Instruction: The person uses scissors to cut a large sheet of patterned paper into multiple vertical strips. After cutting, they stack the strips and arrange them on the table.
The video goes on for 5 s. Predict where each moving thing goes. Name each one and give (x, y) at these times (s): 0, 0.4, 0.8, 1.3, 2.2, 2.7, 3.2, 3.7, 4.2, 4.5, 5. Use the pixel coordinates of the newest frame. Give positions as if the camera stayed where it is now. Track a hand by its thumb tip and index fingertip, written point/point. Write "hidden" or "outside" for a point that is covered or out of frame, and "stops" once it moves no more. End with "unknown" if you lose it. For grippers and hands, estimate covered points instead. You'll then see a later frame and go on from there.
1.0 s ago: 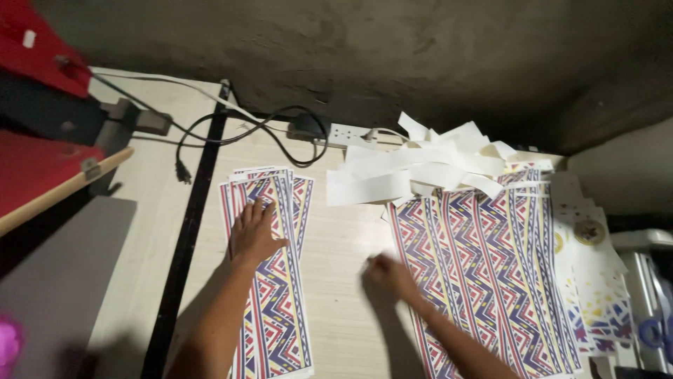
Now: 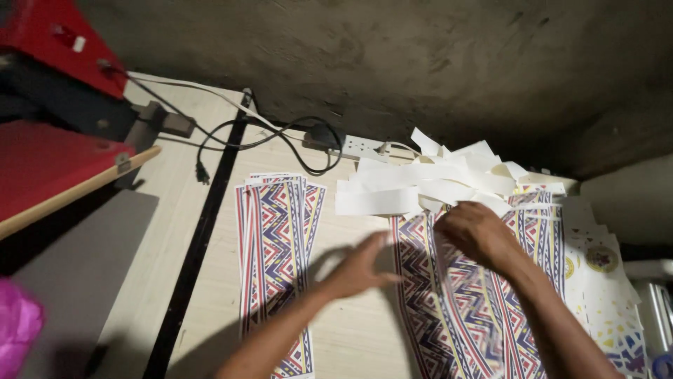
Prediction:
zigzag patterned paper strip: (472, 300) (401, 243) (287, 255) (282, 277) (280, 278) (280, 278) hidden hidden hidden hidden hidden
zigzag patterned paper strip: (421, 300) (421, 300) (421, 300) (421, 300) (360, 303) (355, 299) (276, 274) (280, 288) stops
zigzag patterned paper strip: hidden hidden (474, 290) (474, 290) (474, 290) (474, 290) (474, 290) (474, 290) (474, 290) (496, 304) (477, 292)
left hand: (400, 280)/(391, 232) (361, 214)/(371, 221) (226, 165)/(244, 166) (254, 196)/(257, 198) (301, 282)/(293, 246) (343, 237)/(335, 251) (245, 178)/(252, 184) (291, 244)/(283, 216) (290, 251)/(283, 220) (300, 249)/(292, 218) (461, 282)/(441, 214)
right hand: (444, 236)/(439, 228) (393, 246)/(409, 211) (328, 330)/(325, 328) (302, 355)/(305, 357) (390, 257)/(404, 246) (367, 232)/(364, 229) (302, 330)/(299, 330) (332, 310)/(329, 302) (470, 214)/(473, 209) (484, 232)/(481, 227) (481, 232)/(472, 215)

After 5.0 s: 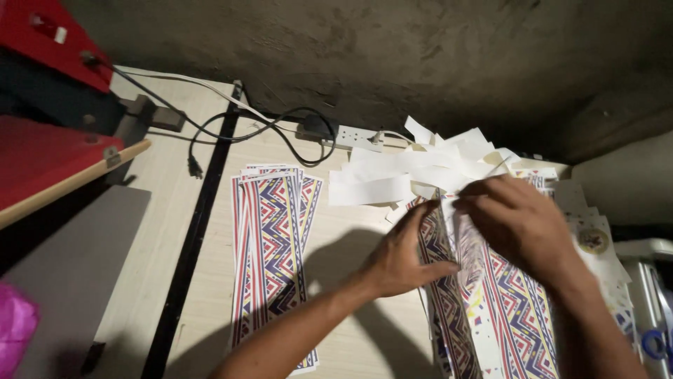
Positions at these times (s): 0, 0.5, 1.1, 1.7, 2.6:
zigzag patterned paper strip: (469, 276) (325, 193) (283, 277) stops
left hand: (455, 267)/(435, 201) (296, 147)/(298, 178) (265, 191)/(258, 186) (296, 237)/(283, 199) (296, 238)/(282, 199)
right hand: (475, 218)/(466, 201) (369, 240)/(369, 232) (299, 326)/(294, 328) (398, 244)/(399, 241) (442, 219)/(446, 221)

